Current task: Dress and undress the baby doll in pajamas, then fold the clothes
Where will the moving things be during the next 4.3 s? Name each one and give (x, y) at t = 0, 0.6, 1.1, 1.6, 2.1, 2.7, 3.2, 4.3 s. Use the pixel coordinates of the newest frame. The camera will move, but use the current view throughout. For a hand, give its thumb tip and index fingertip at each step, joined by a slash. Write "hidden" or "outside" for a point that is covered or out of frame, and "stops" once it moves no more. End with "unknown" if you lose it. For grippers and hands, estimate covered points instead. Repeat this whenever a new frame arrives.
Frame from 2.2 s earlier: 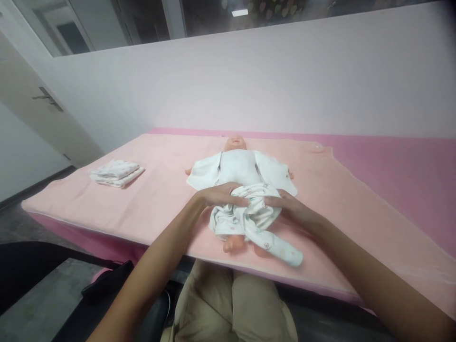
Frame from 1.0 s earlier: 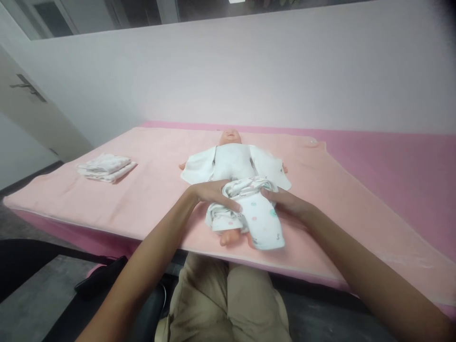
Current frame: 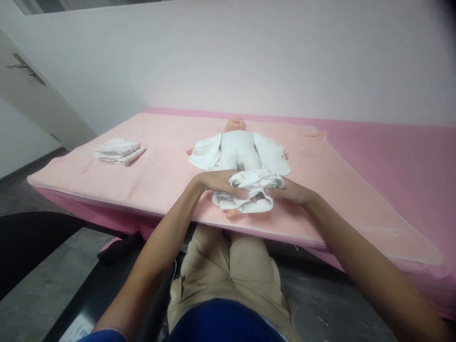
white patterned pajama pants: (251, 189) (252, 192) (256, 196) (269, 205) (268, 207) (259, 205) (255, 203) (259, 191)
left hand: (245, 207)/(249, 199) (246, 209)/(248, 201) (252, 200)/(253, 195) (267, 206)/(258, 188) (262, 208)/(259, 188) (257, 206)/(256, 181) (249, 197)/(255, 180) (252, 198)/(256, 186)
right hand: (261, 194)/(246, 187) (261, 214)/(243, 187) (255, 199)/(257, 189) (275, 210)/(281, 207) (276, 208)/(278, 211) (259, 211)/(263, 203) (256, 211)/(260, 206) (276, 199)/(272, 192)

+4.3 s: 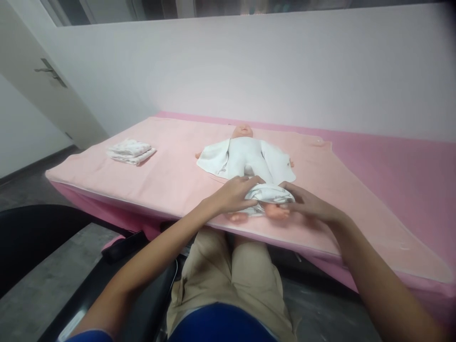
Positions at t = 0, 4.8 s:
white patterned pajama pants: (265, 196) (251, 173)
left hand: (258, 202)/(263, 191) (234, 137)/(233, 147)
right hand: (282, 204)/(278, 198) (258, 139)/(253, 151)

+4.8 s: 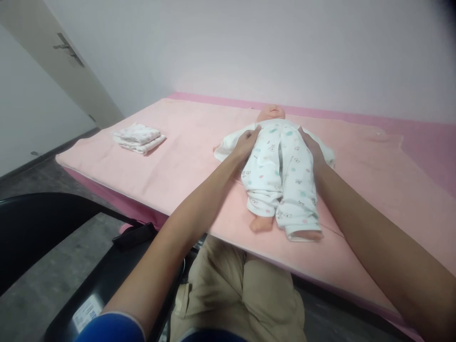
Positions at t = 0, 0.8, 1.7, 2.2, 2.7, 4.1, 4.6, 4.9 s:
white patterned pajama pants: (281, 174) (280, 172) (282, 166) (281, 166) (281, 168) (279, 166) stops
left hand: (262, 124)/(259, 138) (263, 127)/(259, 132) (258, 120)/(254, 125) (260, 123)/(254, 135) (256, 133)/(254, 132) (250, 154)/(256, 145) (250, 140)/(249, 138) (257, 125)/(252, 130)
right hand: (298, 128)/(287, 145) (292, 130)/(295, 138) (287, 122)/(292, 128) unknown

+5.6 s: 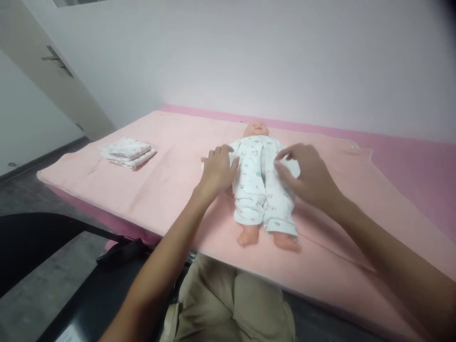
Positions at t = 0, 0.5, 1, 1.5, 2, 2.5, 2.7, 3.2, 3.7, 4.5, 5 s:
white patterned pajama pants: (261, 182) (262, 178) (262, 188) (263, 196) (264, 183) (264, 185) (267, 191) (264, 194) stops
left hand: (237, 160)/(235, 156) (236, 225)/(238, 218) (234, 240)/(231, 230) (235, 263)/(235, 240) (270, 245)/(273, 235) (270, 243)/(273, 240) (273, 253)/(278, 247) (268, 269)/(273, 264) (258, 153)/(255, 147) (255, 137)/(251, 144) (244, 143)/(244, 152)
right hand: (278, 167)/(278, 162) (265, 227)/(260, 219) (264, 241)/(266, 237) (283, 258)/(286, 249) (301, 253)/(299, 236) (302, 252)/(303, 245) (308, 260)/(312, 253) (307, 276)/(310, 265) (286, 153)/(285, 147) (262, 144)/(271, 150) (279, 148)/(284, 159)

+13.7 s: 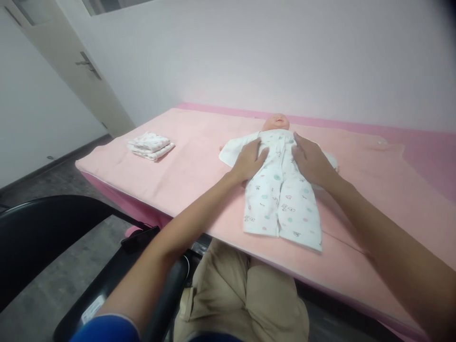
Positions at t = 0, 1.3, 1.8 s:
left hand: (267, 149)/(266, 139) (250, 181)/(246, 178) unknown
right hand: (294, 148)/(289, 136) (307, 193)/(311, 193) (295, 191)/(295, 192)

